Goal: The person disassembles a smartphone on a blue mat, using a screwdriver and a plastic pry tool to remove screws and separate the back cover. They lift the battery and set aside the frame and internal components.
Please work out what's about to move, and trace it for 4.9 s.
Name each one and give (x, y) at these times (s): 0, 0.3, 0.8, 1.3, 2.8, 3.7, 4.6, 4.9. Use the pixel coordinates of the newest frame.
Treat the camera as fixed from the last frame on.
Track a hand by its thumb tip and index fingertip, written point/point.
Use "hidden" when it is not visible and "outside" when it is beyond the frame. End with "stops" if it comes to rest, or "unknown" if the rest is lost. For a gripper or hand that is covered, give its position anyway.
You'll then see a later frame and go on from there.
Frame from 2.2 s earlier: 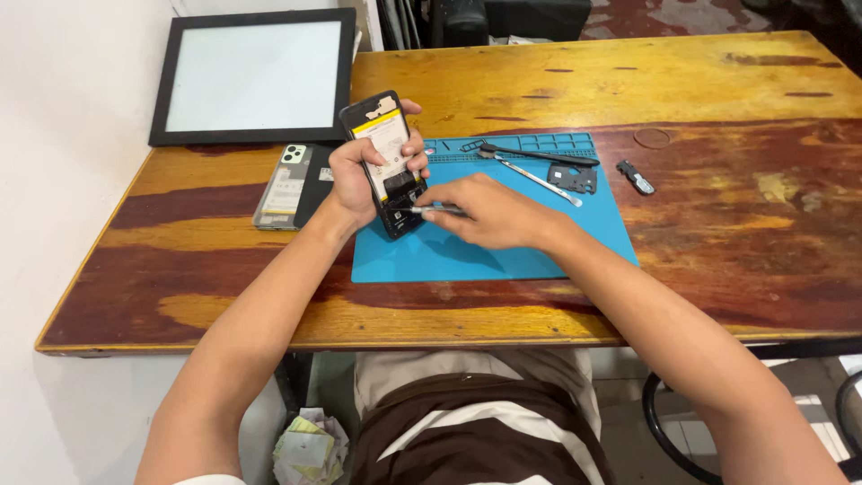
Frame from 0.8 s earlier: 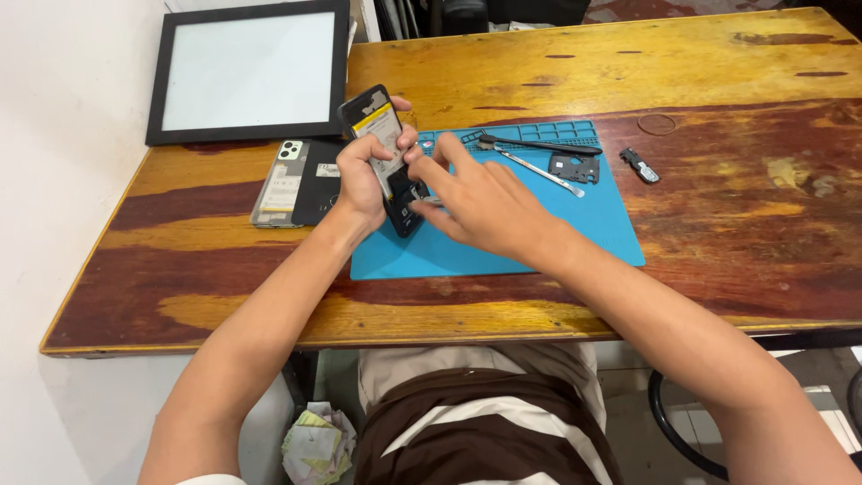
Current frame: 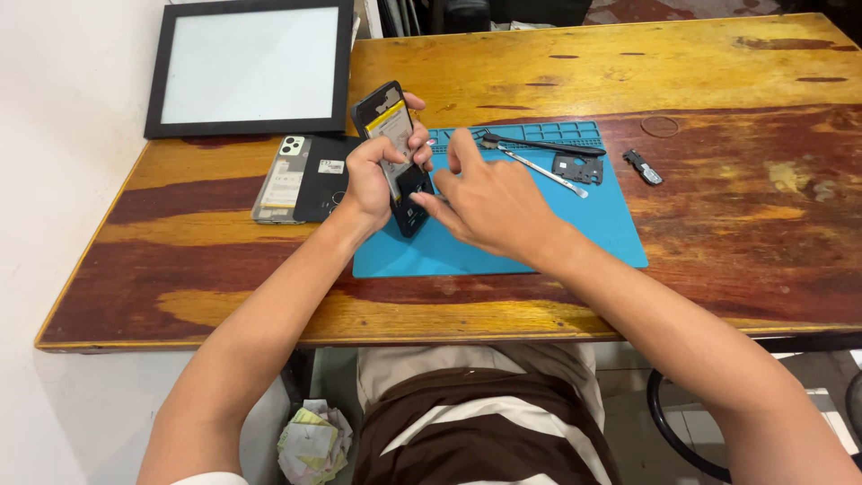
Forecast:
silver precision screwdriver: (438, 201) (437, 201) (440, 202) (443, 214) (505, 193) (493, 178) (431, 225) (424, 224)
left hand: (397, 155)/(416, 108) (394, 154)/(414, 106) (392, 152)/(413, 104) (387, 148)/(412, 105) (381, 142)/(404, 105) (364, 150)/(409, 99) (366, 142)/(405, 98) (371, 141)/(400, 98)
right hand: (421, 208)/(446, 183) (423, 221)/(448, 186) (439, 218)/(445, 189) (432, 234)/(418, 207) (508, 192)/(487, 189) (482, 184)/(485, 177) (425, 231)/(420, 226) (419, 223)/(459, 234)

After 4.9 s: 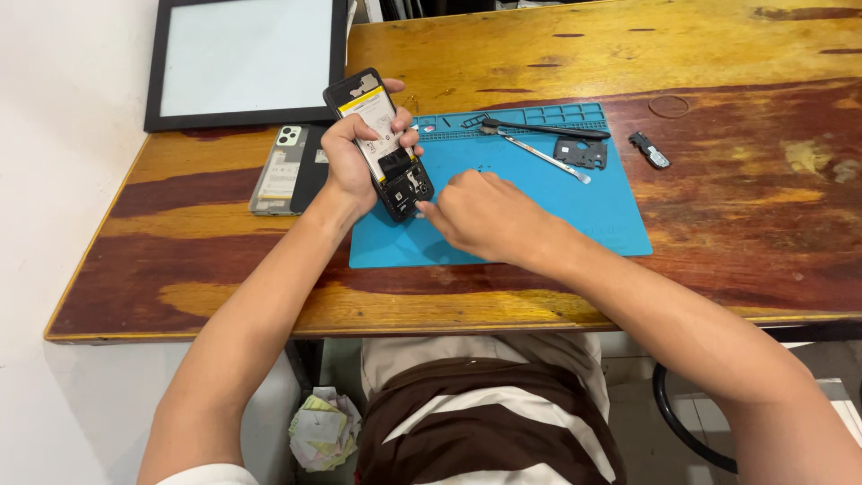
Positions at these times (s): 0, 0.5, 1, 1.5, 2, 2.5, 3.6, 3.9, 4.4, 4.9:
silver precision screwdriver: (424, 214) (438, 215) (443, 214) (444, 215) (432, 199) (403, 216) (472, 152) (471, 164) (562, 126) (564, 135)
left hand: (370, 131)/(399, 85) (374, 131)/(404, 87) (375, 133)/(403, 90) (375, 132)/(403, 90) (375, 132)/(403, 90) (376, 133)/(403, 92) (382, 128)/(398, 92) (382, 130)/(397, 95) (382, 136)/(397, 104) (377, 139)/(394, 106)
right hand: (419, 213)/(460, 224) (438, 236)/(436, 188) (430, 232)/(441, 207) (446, 238)/(447, 210) (434, 225)/(424, 204) (411, 230)/(412, 218) (493, 176)/(494, 166) (491, 174)/(488, 163) (574, 139)/(585, 127) (581, 142)/(587, 126)

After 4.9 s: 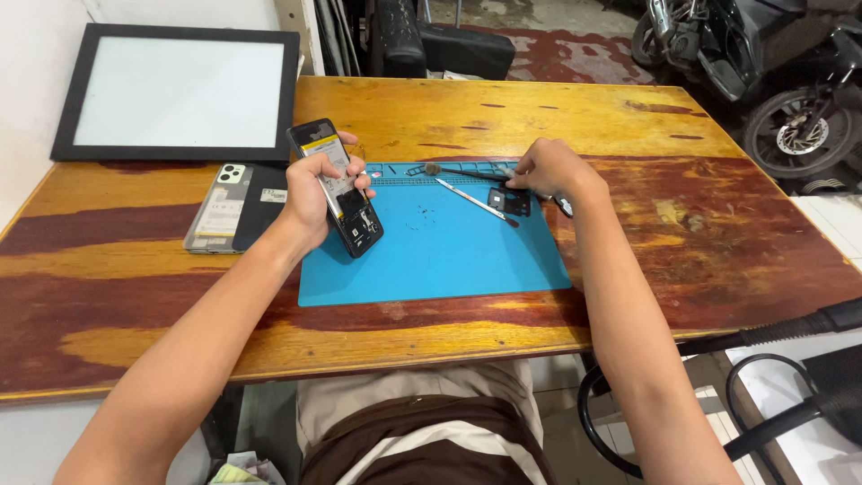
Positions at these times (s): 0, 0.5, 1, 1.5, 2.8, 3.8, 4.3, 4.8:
silver precision screwdriver: (508, 175) (516, 184) (525, 195) stops
flat silver pry tool: (475, 202) (479, 203) (440, 217) (435, 231) (447, 206) (490, 226) (462, 228) (467, 228)
right hand: (512, 184)/(516, 171) (476, 204)/(473, 190) (447, 225)/(430, 217) (443, 238)/(426, 231) (450, 207)/(437, 201) (491, 221)/(487, 216) (443, 221)/(453, 225) (448, 215)/(452, 213)

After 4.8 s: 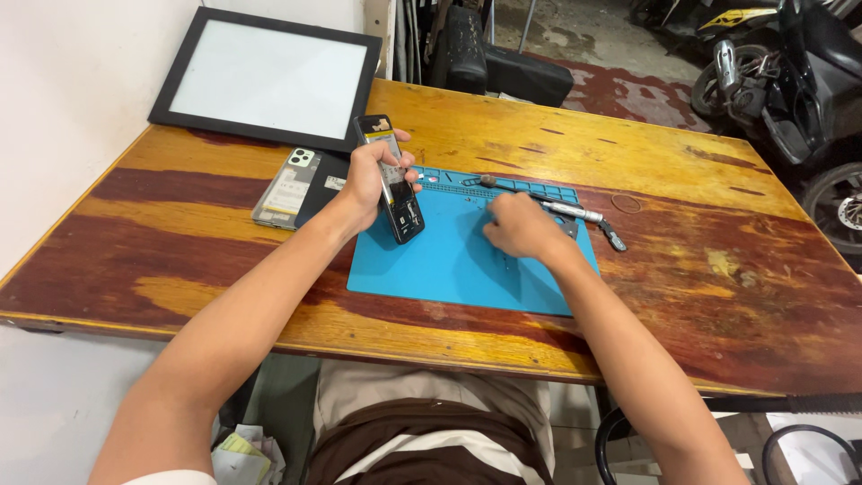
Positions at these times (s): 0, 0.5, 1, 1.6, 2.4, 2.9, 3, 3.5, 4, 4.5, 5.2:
black smartphone with exposed battery: (391, 179) (391, 180) (392, 179) (394, 181) (416, 172) (455, 159) (469, 161) (442, 239) (420, 196) (397, 184) (397, 185)
flat silver pry tool: (506, 242) (498, 210) (504, 211) (499, 205) (476, 188) (516, 174) (533, 173) (500, 188) (520, 161) (427, 238) (448, 251)
left hand: (391, 158)/(404, 137) (393, 159)/(406, 138) (394, 160)/(407, 137) (395, 161)/(409, 138) (386, 122)/(405, 139) (411, 127)/(438, 137) (390, 119)/(448, 140) (457, 222)/(463, 231) (424, 154)/(426, 188) (397, 139)/(425, 173) (376, 129)/(425, 158)
right hand: (493, 226)/(497, 225) (505, 215)/(493, 204) (514, 213)/(504, 208) (507, 203)/(502, 200) (466, 193)/(466, 195) (484, 174)/(482, 181) (507, 163)/(504, 170) (474, 207)/(467, 209) (511, 149)/(501, 167) (409, 251)/(418, 210) (433, 230)/(432, 199)

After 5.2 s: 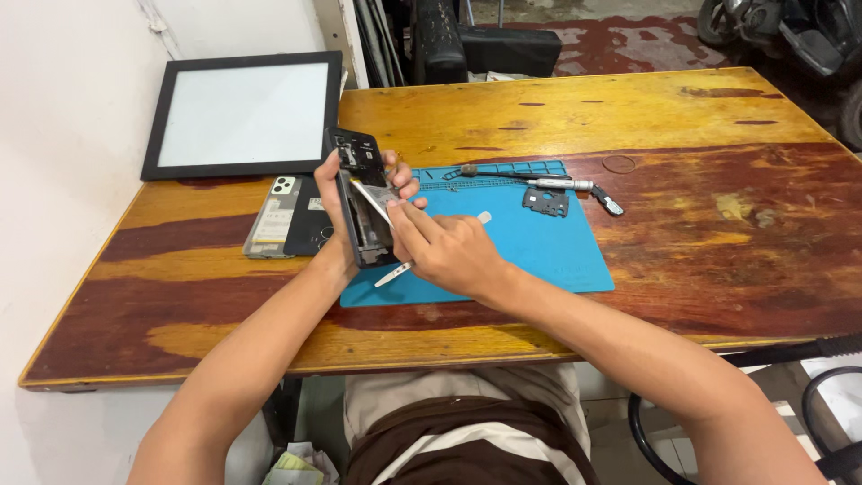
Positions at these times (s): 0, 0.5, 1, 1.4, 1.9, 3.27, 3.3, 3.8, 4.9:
black smartphone with exposed battery: (366, 197) (352, 196) (379, 175) (359, 175) (383, 203) (386, 208) (387, 208) (393, 210) (397, 207)
flat silver pry tool: (426, 252) (399, 278) (456, 198) (432, 208) hidden (424, 198) (425, 198) (435, 207) hidden
left hand: (333, 148)/(389, 165) (318, 153)/(374, 168) (344, 136)/(386, 138) (293, 143)/(367, 131) (355, 146)/(383, 190) (365, 166)/(380, 190) (365, 166)/(380, 190) (366, 162)/(387, 191) (369, 157)/(393, 184)
right hand: (409, 234)/(397, 204) (374, 271)/(379, 217) (426, 183)/(415, 194) (414, 190)/(417, 228) (481, 138)/(480, 180) (432, 208)/(404, 162) (431, 209)/(401, 170) (418, 208)/(405, 191) (420, 207)/(404, 179)

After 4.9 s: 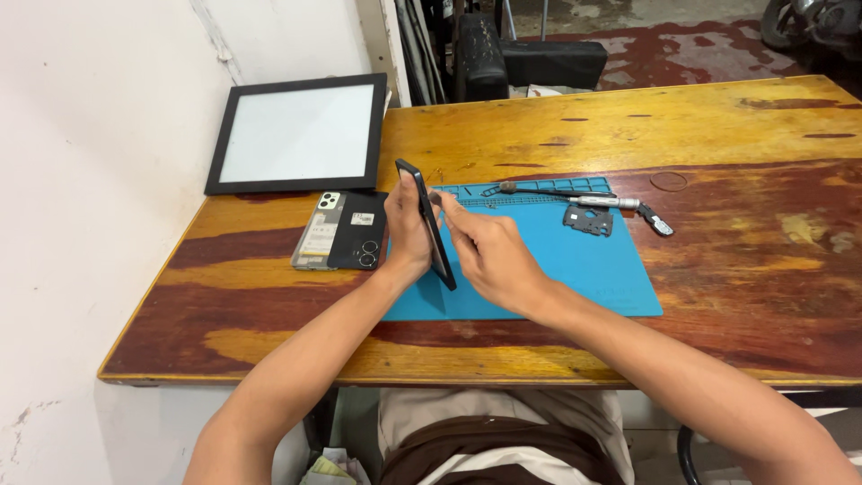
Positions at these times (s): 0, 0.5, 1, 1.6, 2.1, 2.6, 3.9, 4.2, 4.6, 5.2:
black smartphone with exposed battery: (428, 224) (417, 216) (431, 204) (413, 195) (400, 187) (399, 188) (392, 205) (394, 209) (397, 213) (416, 215)
flat silver pry tool: hidden hidden hidden hidden (458, 211) (500, 228) (513, 234) stops
left hand: (402, 176)/(425, 201) (378, 155)/(404, 194) (419, 169)/(433, 182) (423, 173)/(431, 169) (406, 165)/(408, 161) (404, 164)/(415, 157) (368, 165)/(376, 186) (337, 174)/(390, 201) (354, 173)/(391, 190) (382, 176)/(411, 193)
right hand: (451, 225)/(435, 198) (436, 248)/(419, 211) (458, 270)/(456, 185) (448, 259)/(453, 195) (441, 250)/(470, 215) (487, 255)/(500, 215) (434, 258)/(432, 239) (427, 271)/(431, 251) (433, 266)/(438, 258) (441, 263)/(447, 242)

